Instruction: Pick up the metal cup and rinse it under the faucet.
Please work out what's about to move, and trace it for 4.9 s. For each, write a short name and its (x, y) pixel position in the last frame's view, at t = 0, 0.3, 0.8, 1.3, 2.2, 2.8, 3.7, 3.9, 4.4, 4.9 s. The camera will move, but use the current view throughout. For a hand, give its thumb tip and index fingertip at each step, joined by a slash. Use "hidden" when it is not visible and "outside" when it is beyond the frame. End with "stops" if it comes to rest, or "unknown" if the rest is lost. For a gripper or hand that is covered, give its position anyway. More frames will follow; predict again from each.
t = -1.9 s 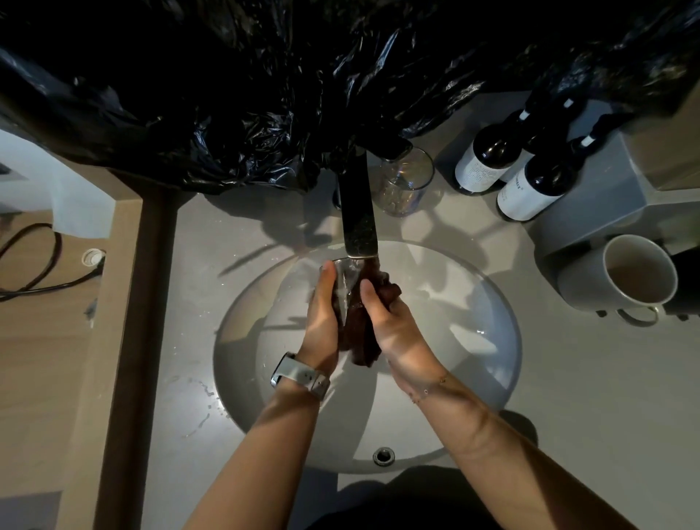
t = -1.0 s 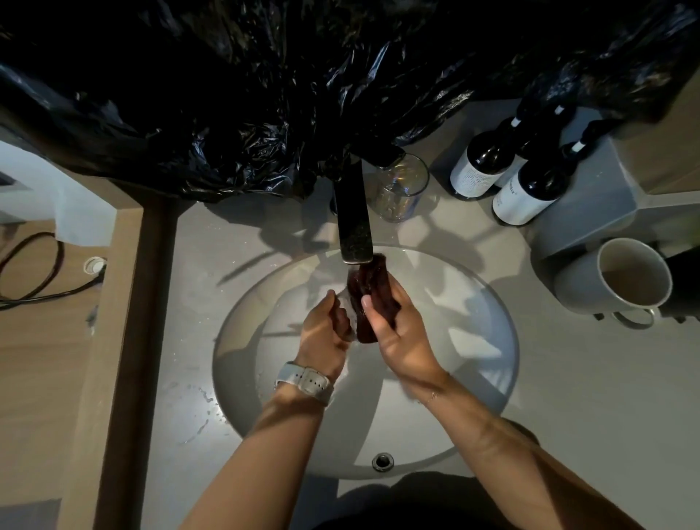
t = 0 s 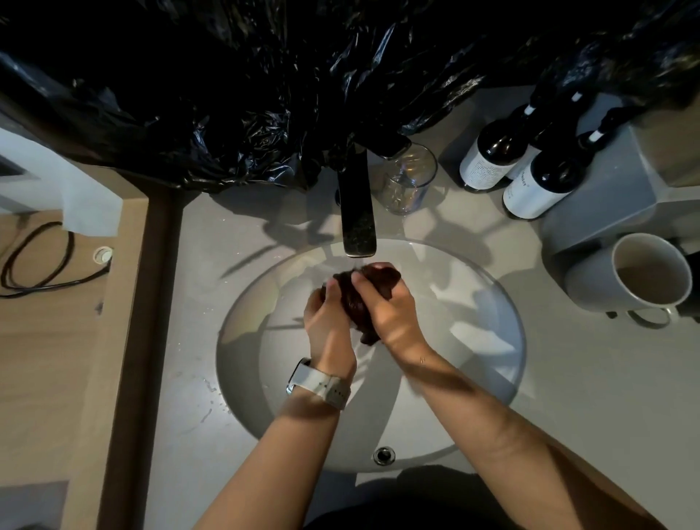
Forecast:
smoky gray metallic-looking cup: (341, 295) (337, 292) (345, 293) (349, 286) (344, 288) (340, 285) (357, 282) (354, 285) stops
dark brown cloth: (364, 299) (355, 302) (366, 313) (371, 310) (368, 314) (361, 318) (402, 298) (396, 295) (382, 317) (384, 292)
left hand: (330, 281)/(345, 286) (321, 268)/(336, 274) (348, 283)/(356, 287) (353, 283)/(359, 276) (353, 283)/(365, 288) (355, 291)/(347, 286) (375, 309)/(349, 258) (373, 311)/(354, 259) (329, 258)/(344, 265) (342, 270)/(351, 274)
right hand: (353, 272)/(357, 270) (346, 264)/(344, 269) (368, 274)/(355, 278) (368, 265)/(353, 274) (364, 269)/(346, 279) (351, 280)/(329, 290) (408, 266)/(393, 274) (378, 279)/(383, 256) (369, 286)/(365, 296) (369, 273)/(378, 283)

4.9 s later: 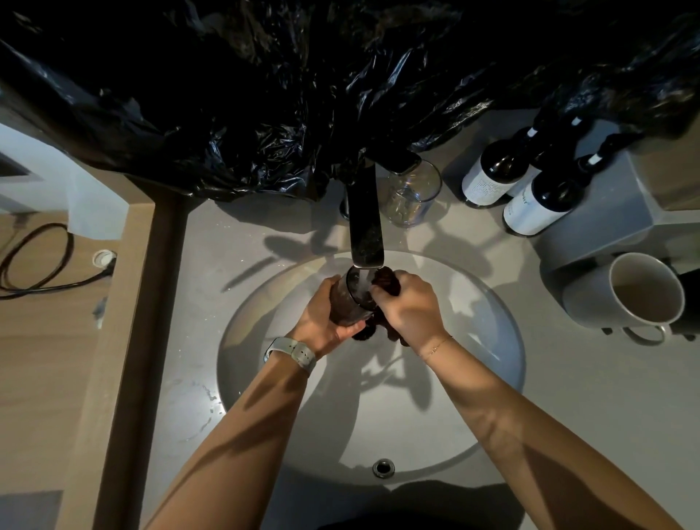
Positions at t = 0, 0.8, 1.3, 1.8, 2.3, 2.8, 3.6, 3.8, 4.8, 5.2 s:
smoky gray metallic-looking cup: (354, 295) (350, 305) (351, 300) (346, 301) (348, 295) (351, 299) (353, 310) (353, 304) (347, 308) (360, 307)
dark brown cloth: (386, 303) (415, 333) (382, 307) (374, 305) (375, 294) (379, 294) (374, 297) (376, 303) (399, 313) (439, 354)
left hand: (345, 280)/(353, 284) (342, 274)/(329, 283) (341, 271)/(346, 284) (331, 269)/(340, 280) (331, 265)/(355, 285) (331, 275)/(355, 288) (337, 275)/(361, 296) (350, 285)/(347, 285) (320, 286)/(342, 295) (334, 288)/(366, 306)
right hand: (373, 284)/(381, 294) (435, 308)/(416, 300) (363, 315)/(400, 275) (350, 284)/(345, 291) (352, 287)/(349, 285) (354, 291)/(351, 290) (360, 275)/(360, 296) (371, 267)/(367, 287) (388, 272)/(390, 288) (385, 303)/(416, 330)

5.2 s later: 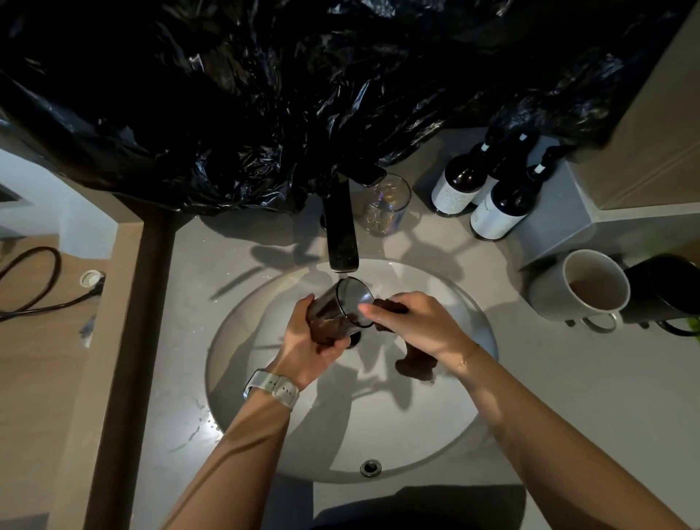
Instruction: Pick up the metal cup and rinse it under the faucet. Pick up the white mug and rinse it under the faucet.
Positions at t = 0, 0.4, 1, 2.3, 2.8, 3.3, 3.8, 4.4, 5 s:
smoky gray metallic-looking cup: (339, 309) (336, 298) (349, 294) (350, 320) (425, 274) (434, 219) stops
dark brown cloth: (413, 350) (389, 325) (387, 323) (406, 331) (472, 323) (468, 276) (554, 331) outside outside
white mug: (580, 287) (580, 287) (580, 287) (580, 287) (580, 287) (580, 287) (580, 287) (580, 287) (560, 300)
left hand: (316, 296)/(346, 311) (313, 290)/(346, 296) (301, 315)/(307, 313) (356, 296)/(355, 309) (333, 306)/(335, 315) (339, 322)/(342, 318) (408, 337)/(414, 329) (628, 338)/(625, 336) (571, 331)/(594, 357)
right hand: (362, 305)/(392, 329) (356, 300)/(372, 314) (364, 287)/(389, 301) (386, 339)/(419, 341) (450, 270)/(462, 290) (452, 215)/(456, 237) (567, 283)/(564, 296) outside outside

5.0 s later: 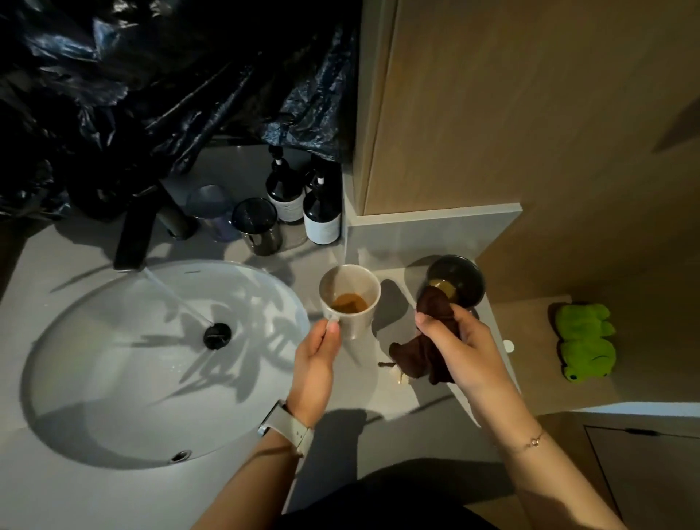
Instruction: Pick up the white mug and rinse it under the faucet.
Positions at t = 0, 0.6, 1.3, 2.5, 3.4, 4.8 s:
dark brown cloth: (428, 344) (228, 312) (205, 306) (214, 334) (161, 309) (171, 319)
white mug: (350, 297) (181, 299) (172, 291) (160, 321) (168, 316) (174, 317)
left hand: (336, 323)/(345, 345) (148, 325)/(130, 344) (135, 307)/(115, 326) (153, 322)/(150, 330) (147, 313)/(150, 317) (166, 312)/(144, 319)
right hand: (418, 313)/(412, 311) (221, 271)/(228, 291) (192, 285)/(203, 303) (225, 310)/(226, 318) (167, 328)/(160, 308) (176, 340)/(161, 313)

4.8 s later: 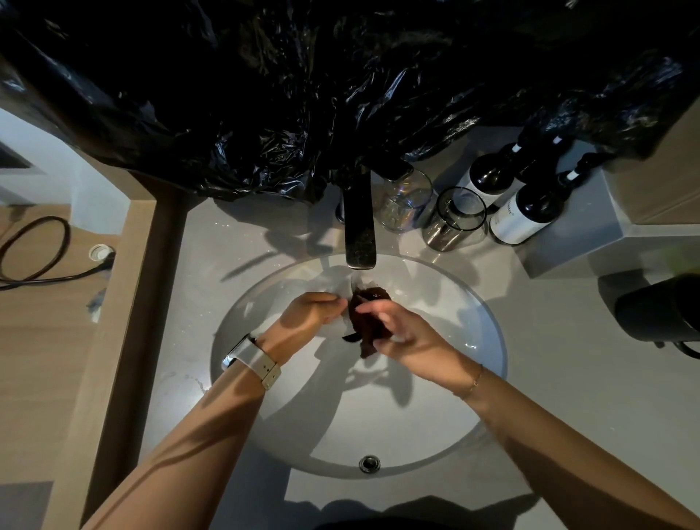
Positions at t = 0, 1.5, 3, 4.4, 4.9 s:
dark brown cloth: (369, 318) (361, 319) (352, 318) (348, 316) (344, 327)
white mug: (350, 311) (346, 286) (332, 294) hidden hidden
left hand: (347, 307)/(340, 316) (356, 272)/(361, 292) (339, 276)/(342, 294) (343, 277)/(368, 297) (333, 281)/(358, 307)
right hand: (375, 342)/(359, 311) (359, 319)/(354, 307) (344, 297)/(345, 299) (346, 312)/(345, 302) (342, 327)/(342, 314)

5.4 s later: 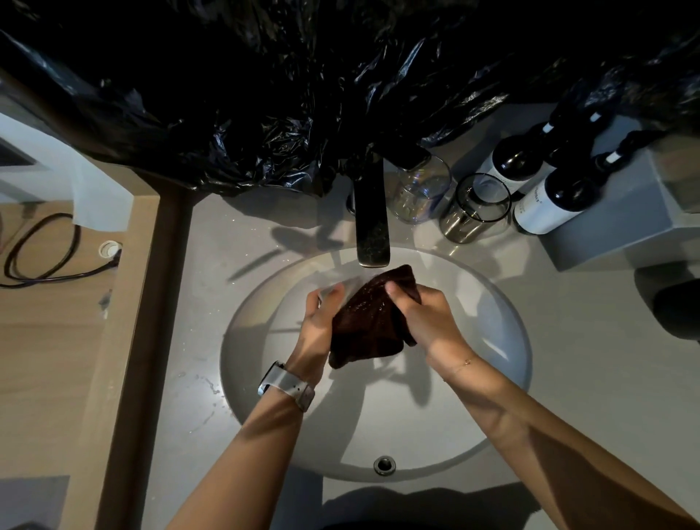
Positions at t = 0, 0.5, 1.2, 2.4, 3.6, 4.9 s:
dark brown cloth: (372, 318) (414, 291) (399, 310) (400, 286) (397, 297) (383, 299)
white mug: (348, 295) (343, 306) (363, 305) (368, 297) (363, 310) (352, 305)
left hand: (342, 286)/(344, 289) (327, 280)/(352, 298) (338, 278)/(361, 294) (357, 269)/(350, 274) (350, 282)/(344, 290) (326, 275)/(342, 287)
right hand: (389, 280)/(383, 296) (464, 250)/(439, 260) (389, 283)/(396, 303) (372, 274)/(360, 278) (368, 273)/(361, 292) (350, 292)/(353, 309)

